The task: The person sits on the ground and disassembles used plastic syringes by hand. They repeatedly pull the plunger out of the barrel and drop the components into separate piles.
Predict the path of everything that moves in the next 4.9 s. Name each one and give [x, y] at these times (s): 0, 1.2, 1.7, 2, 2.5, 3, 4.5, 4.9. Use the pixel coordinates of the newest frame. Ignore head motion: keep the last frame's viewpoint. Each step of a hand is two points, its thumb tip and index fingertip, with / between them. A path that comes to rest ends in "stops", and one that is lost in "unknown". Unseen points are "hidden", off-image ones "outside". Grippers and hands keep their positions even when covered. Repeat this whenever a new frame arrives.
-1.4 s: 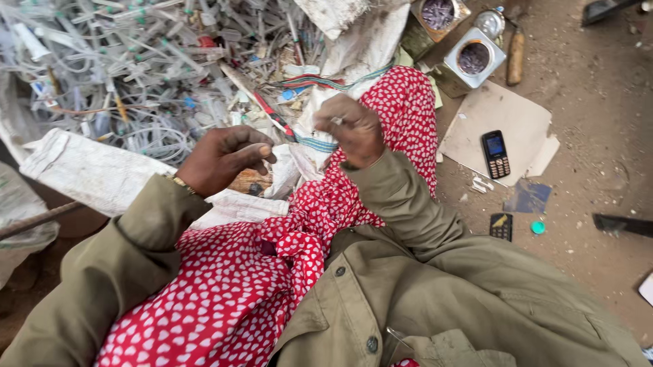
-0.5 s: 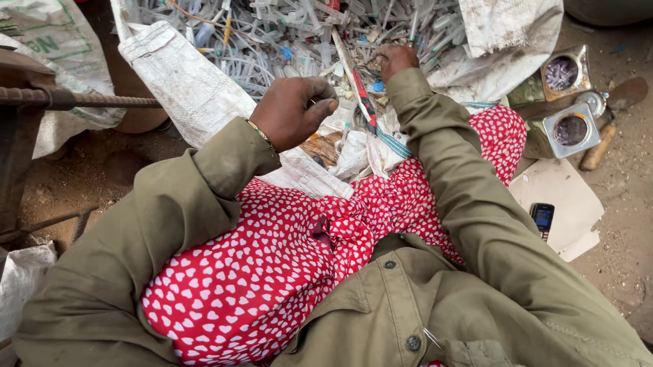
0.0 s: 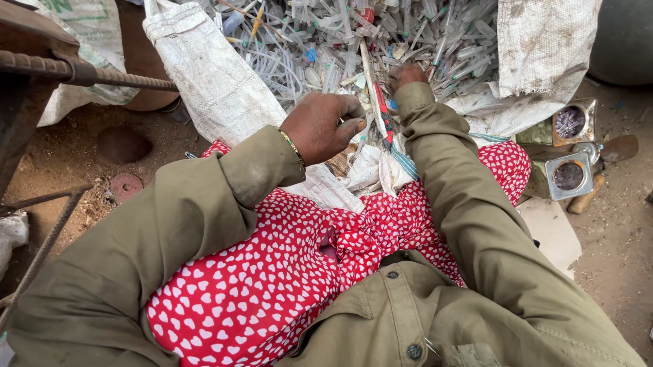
small clear syringe barrel: hidden [383, 72] [377, 99] [378, 107] [347, 124] [355, 128] hidden hidden
thin white syringe piece: hidden hidden hidden hidden hidden hidden [393, 176] [455, 176]
left hand: [361, 125]/[358, 119] [377, 81]/[370, 82] [378, 90]/[365, 102] [373, 78]/[361, 88] [354, 107]/[357, 119] [361, 133]/[362, 132] [388, 174]/[372, 169] [381, 149]/[370, 156]
right hand: [385, 78]/[385, 69] [395, 94]/[400, 74] [376, 121]/[375, 119] [382, 128]/[370, 134] [607, 227]/[596, 234] [604, 176]/[603, 185] [401, 181]/[403, 168] [441, 175]/[444, 164]

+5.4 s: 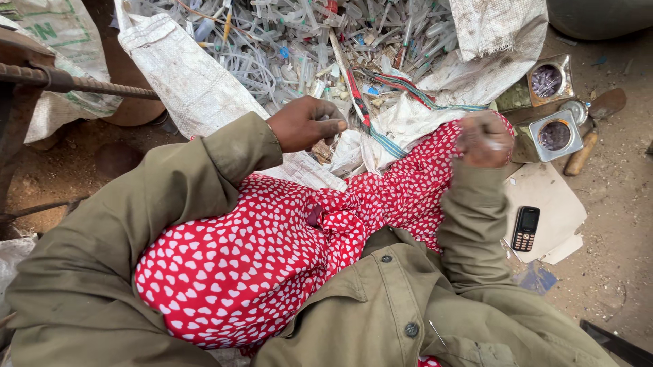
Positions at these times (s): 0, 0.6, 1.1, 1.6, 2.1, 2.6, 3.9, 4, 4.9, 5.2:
clear plastic syringe with green tip: hidden hidden [360, 89] [364, 94] [383, 81] [360, 97] [368, 113] [340, 95] [354, 94] [392, 98]
clear plastic syringe with green tip: hidden hidden hidden hidden hidden [338, 89] [332, 81] [331, 81] [322, 81] [364, 103]
thin white syringe piece: [492, 144] [464, 116] hidden hidden hidden hidden hidden hidden hidden hidden
left hand: [342, 127]/[335, 136] [326, 107]/[315, 120] [326, 114]/[321, 105] [344, 134]/[336, 143] [344, 115]/[332, 120] [348, 114]/[337, 125] [334, 89]/[323, 88] [328, 84]/[320, 81] [306, 69]/[294, 39] [331, 92]/[326, 88]
right hand: [466, 120]/[464, 124] [455, 108]/[456, 108] [352, 112]/[350, 105] [383, 76]/[375, 65] [395, 73]/[386, 76] [396, 76]/[385, 79] [399, 88]/[372, 94] [359, 80]/[335, 89] [344, 109]/[344, 113] [381, 114]/[365, 119]

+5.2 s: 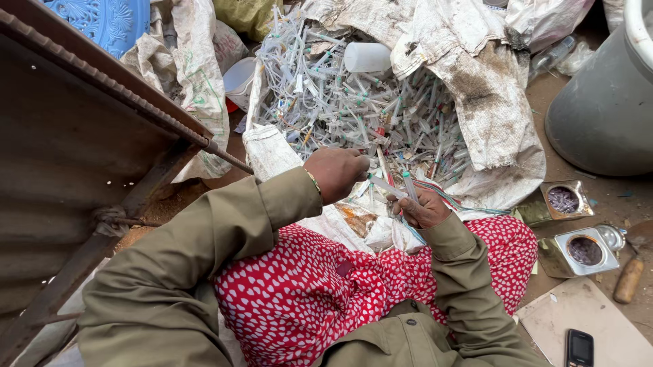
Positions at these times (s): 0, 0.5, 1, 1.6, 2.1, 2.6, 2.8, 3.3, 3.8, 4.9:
clear plastic syringe with green tip: [410, 189] [434, 204] hidden hidden hidden hidden hidden hidden hidden hidden
clear plastic syringe with green tip: [387, 188] [400, 202] hidden hidden hidden hidden hidden hidden hidden hidden
clear plastic syringe: hidden hidden hidden hidden hidden hidden hidden [374, 179] [374, 205] [412, 219]
left hand: [361, 175]/[358, 173] [367, 202]/[359, 206] [376, 196]/[365, 199] [383, 208]/[373, 217] [371, 225]/[357, 232] [367, 201]/[357, 203] [369, 195]/[361, 193] [371, 185]/[361, 183] [391, 179]/[381, 184] [389, 179]/[382, 185]
right hand: [400, 198]/[389, 202] [418, 208]/[418, 208] outside [384, 208]/[387, 194] [515, 226]/[518, 227] [564, 208]/[572, 206] [414, 192]/[416, 188] [373, 189]/[377, 185] [375, 214]/[363, 204] [395, 223]/[391, 224]

